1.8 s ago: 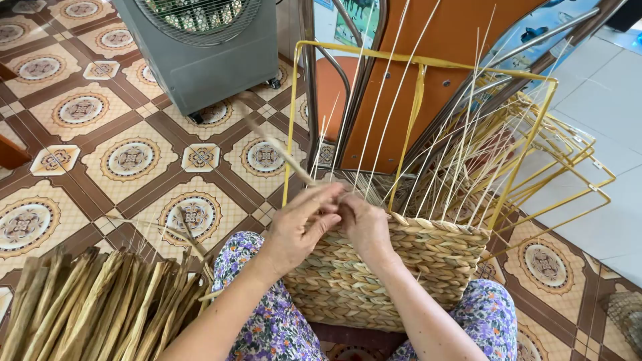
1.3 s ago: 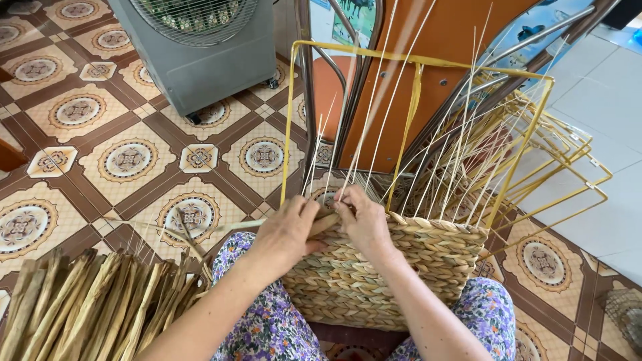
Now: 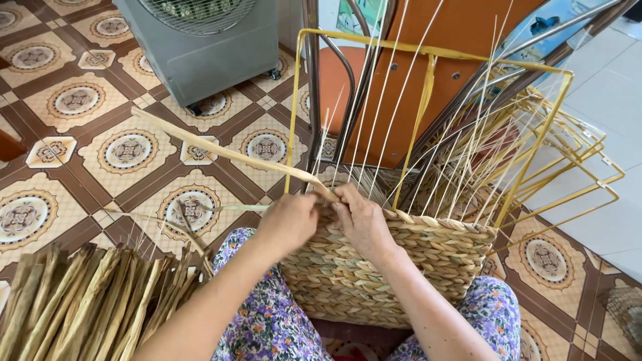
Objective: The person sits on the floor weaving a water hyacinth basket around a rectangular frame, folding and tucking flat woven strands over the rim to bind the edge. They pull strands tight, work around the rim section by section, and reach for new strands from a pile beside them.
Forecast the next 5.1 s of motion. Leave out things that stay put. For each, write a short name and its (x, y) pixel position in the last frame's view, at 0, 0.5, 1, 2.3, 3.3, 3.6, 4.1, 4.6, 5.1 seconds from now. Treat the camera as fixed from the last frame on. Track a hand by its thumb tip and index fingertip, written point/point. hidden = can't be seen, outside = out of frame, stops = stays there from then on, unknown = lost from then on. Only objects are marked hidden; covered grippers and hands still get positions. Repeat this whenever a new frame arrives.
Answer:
thick hyacinth strand: (226, 152) (268, 104) (316, 213) (257, 192) (232, 138) (305, 111) (281, 218) (294, 204) (281, 225)
thin tapered hyacinth strand: (241, 208) (231, 210) (221, 212) hidden hidden (292, 207) (215, 195) (206, 197) (195, 199)
left hand: (322, 205)/(313, 213) (324, 201)/(334, 187) (305, 226)/(304, 197) (296, 204)/(291, 173) (303, 200)/(291, 196) (302, 184)/(307, 188) (279, 199)/(270, 192) (279, 212)/(287, 193) (278, 187)/(274, 185)
right hand: (337, 203)/(335, 199) (336, 199)/(330, 198) (329, 196)/(329, 191) (321, 200)/(315, 195) (308, 193)/(311, 187) (316, 190)/(318, 185) (301, 197)/(301, 192) (321, 173)/(319, 177) (298, 188)/(301, 182)

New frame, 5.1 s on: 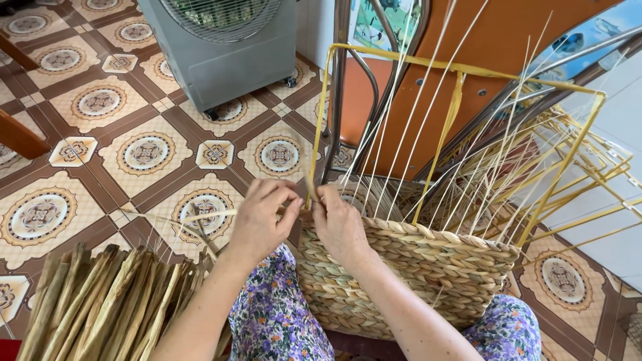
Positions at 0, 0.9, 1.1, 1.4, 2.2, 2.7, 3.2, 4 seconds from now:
thick hyacinth strand: (296, 241) (272, 277) (272, 279) (275, 259) (238, 274) (298, 222) (358, 170) (303, 281)
thin tapered hyacinth strand: (216, 215) (281, 190) (272, 196) (294, 185) (254, 209) (264, 213) (267, 205) (327, 227)
left hand: (298, 205)/(294, 203) (294, 197)/(297, 197) (289, 203)/(298, 199) (289, 222)/(285, 208) (307, 231)/(303, 227) (298, 213)/(299, 206) (299, 209)/(313, 206) (316, 216)/(318, 206)
right hand: (316, 205)/(319, 199) (314, 201)/(314, 199) (315, 206)/(316, 195) (318, 200)/(316, 188) (291, 195)/(291, 198) (286, 209)/(276, 204) (325, 199)/(326, 182) (330, 247)/(320, 234)

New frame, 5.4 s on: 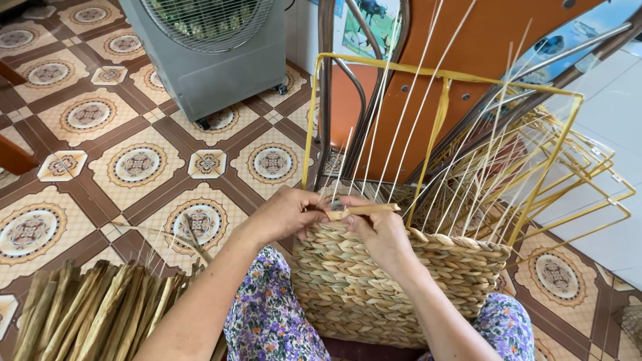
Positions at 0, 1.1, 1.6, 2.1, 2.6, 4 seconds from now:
thick hyacinth strand: (363, 210) (341, 226) (351, 236) (355, 250) (360, 253) (360, 254)
left hand: (326, 218)/(328, 216) (314, 213)/(312, 201) (336, 226)/(337, 224) (339, 218)/(343, 214) (345, 213)/(351, 208) (202, 281)/(204, 279)
right hand: (349, 218)/(340, 206) (360, 235)/(374, 233) (356, 225)/(351, 215) (347, 233)/(347, 222) (364, 230)/(373, 234) (372, 243)/(371, 235)

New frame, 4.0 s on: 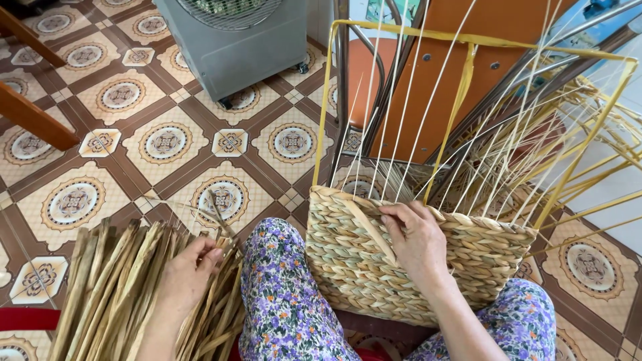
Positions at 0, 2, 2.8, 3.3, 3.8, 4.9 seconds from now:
thick hyacinth strand: (371, 231) (373, 235) (372, 236) (381, 202) (362, 171) (386, 222)
long hyacinth strand: hidden hidden (500, 233) (502, 247) (491, 269) (504, 288)
left hand: (217, 252)/(218, 251) (349, 206)/(350, 194) (351, 203)/(349, 195) (364, 197)/(368, 196) (359, 189)/(361, 192) (370, 186)/(374, 185)

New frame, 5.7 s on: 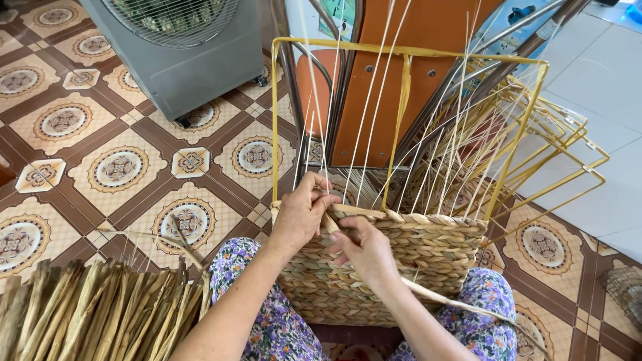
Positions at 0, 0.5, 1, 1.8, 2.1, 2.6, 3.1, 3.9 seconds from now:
thick hyacinth strand: (331, 227) (338, 216) (355, 213) (348, 216) (354, 225) (351, 230) (351, 223) (365, 221)
long hyacinth strand: (441, 299) (446, 269) (465, 334) (445, 215) (471, 160) (477, 267) (445, 246) (477, 302)
left hand: (331, 196)/(325, 189) (333, 205)/(343, 207) (329, 202)/(335, 204) (338, 208)/(335, 202) (340, 202)/(339, 203) (350, 205)/(354, 207) (348, 201)/(347, 196) (356, 204)/(360, 204)
right hand: (334, 234)/(341, 225) (346, 220)/(345, 212) (340, 235)/(344, 225) (360, 212)/(354, 194) (387, 192)/(381, 188) (382, 224)/(391, 212) (359, 234)/(362, 222) (369, 210)/(373, 196)

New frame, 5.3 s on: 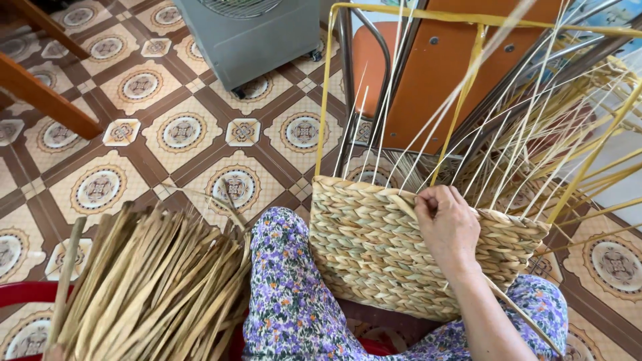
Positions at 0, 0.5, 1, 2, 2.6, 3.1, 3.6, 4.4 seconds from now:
tied bundle of dried hyacinth stalks: hidden hidden (164, 98) (233, 245) (266, 186) (257, 189) stops

